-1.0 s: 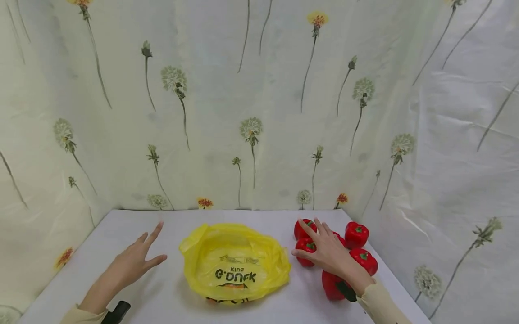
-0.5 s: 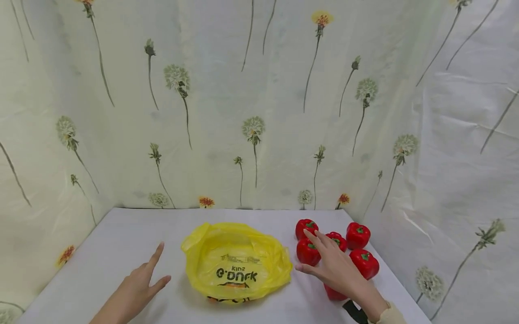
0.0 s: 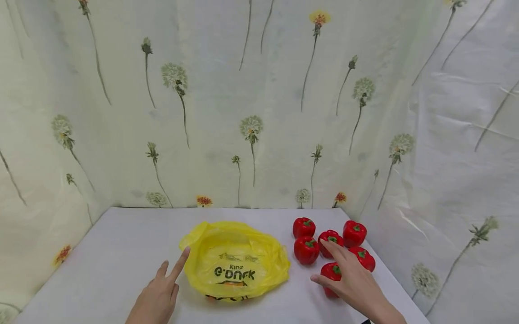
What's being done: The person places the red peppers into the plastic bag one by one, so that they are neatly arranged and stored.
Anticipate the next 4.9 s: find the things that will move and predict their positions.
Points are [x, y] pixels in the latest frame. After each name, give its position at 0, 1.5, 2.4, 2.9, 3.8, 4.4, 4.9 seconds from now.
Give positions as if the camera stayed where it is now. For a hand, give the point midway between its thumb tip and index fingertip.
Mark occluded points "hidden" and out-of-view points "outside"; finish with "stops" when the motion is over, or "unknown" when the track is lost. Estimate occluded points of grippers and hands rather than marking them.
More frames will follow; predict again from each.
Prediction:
left hand: [196, 261] [207, 247] [209, 247] [209, 248] [209, 246] [210, 241] [208, 240]
right hand: [323, 256] [350, 275] [346, 274] [345, 275] [341, 274] stops

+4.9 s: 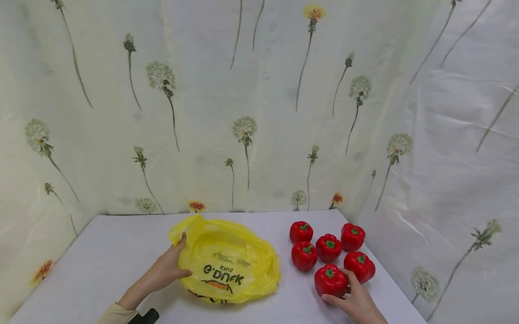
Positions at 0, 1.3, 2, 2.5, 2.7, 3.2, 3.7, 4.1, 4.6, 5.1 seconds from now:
red bell pepper: [331, 282] [321, 274] [287, 261] [263, 252] [258, 250] [244, 243] [232, 237] [224, 240] [220, 241] [218, 243]
left hand: [201, 249] [201, 254] [201, 256] [207, 260] [209, 261] [212, 262] stops
right hand: [338, 279] [329, 271] [296, 256] [272, 249] [267, 246] [254, 240] [244, 233] [236, 235] [231, 236] [230, 238]

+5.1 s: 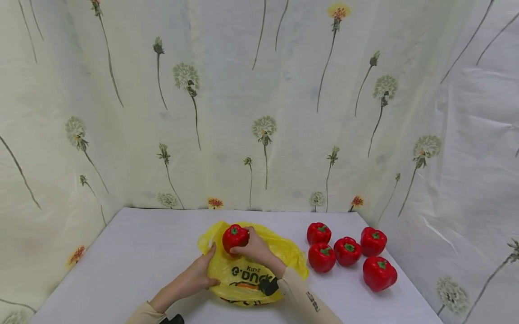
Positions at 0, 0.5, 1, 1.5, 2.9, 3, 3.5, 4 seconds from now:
right hand: [248, 236] [248, 237] [247, 238] [253, 239] [262, 240] [262, 241] [270, 244] [286, 245]

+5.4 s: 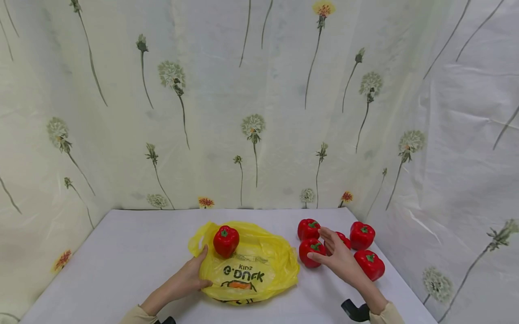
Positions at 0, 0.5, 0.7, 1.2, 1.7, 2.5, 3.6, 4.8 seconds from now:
right hand: [322, 236] [323, 237] [324, 238] [322, 241] [320, 244] stops

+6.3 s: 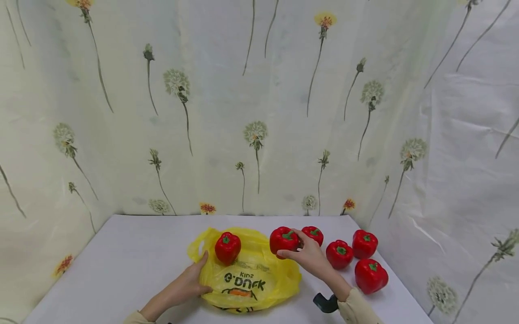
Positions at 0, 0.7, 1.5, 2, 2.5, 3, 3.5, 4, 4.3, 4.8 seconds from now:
red bell pepper: [284, 242] [268, 242] [258, 244] [256, 245] [253, 250] stops
right hand: [294, 237] [278, 236] [268, 238] [266, 238] [264, 244] stops

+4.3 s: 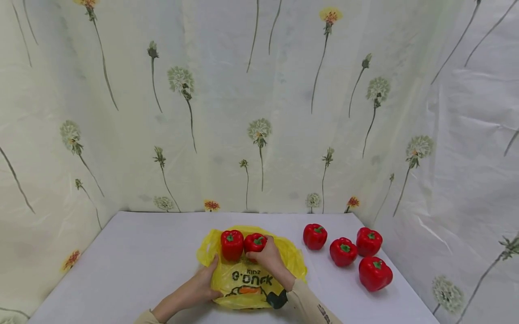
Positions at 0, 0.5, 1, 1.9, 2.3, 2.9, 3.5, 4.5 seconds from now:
right hand: [266, 241] [267, 242] [270, 243] [280, 248] [290, 246] [307, 236] [319, 231] [327, 228]

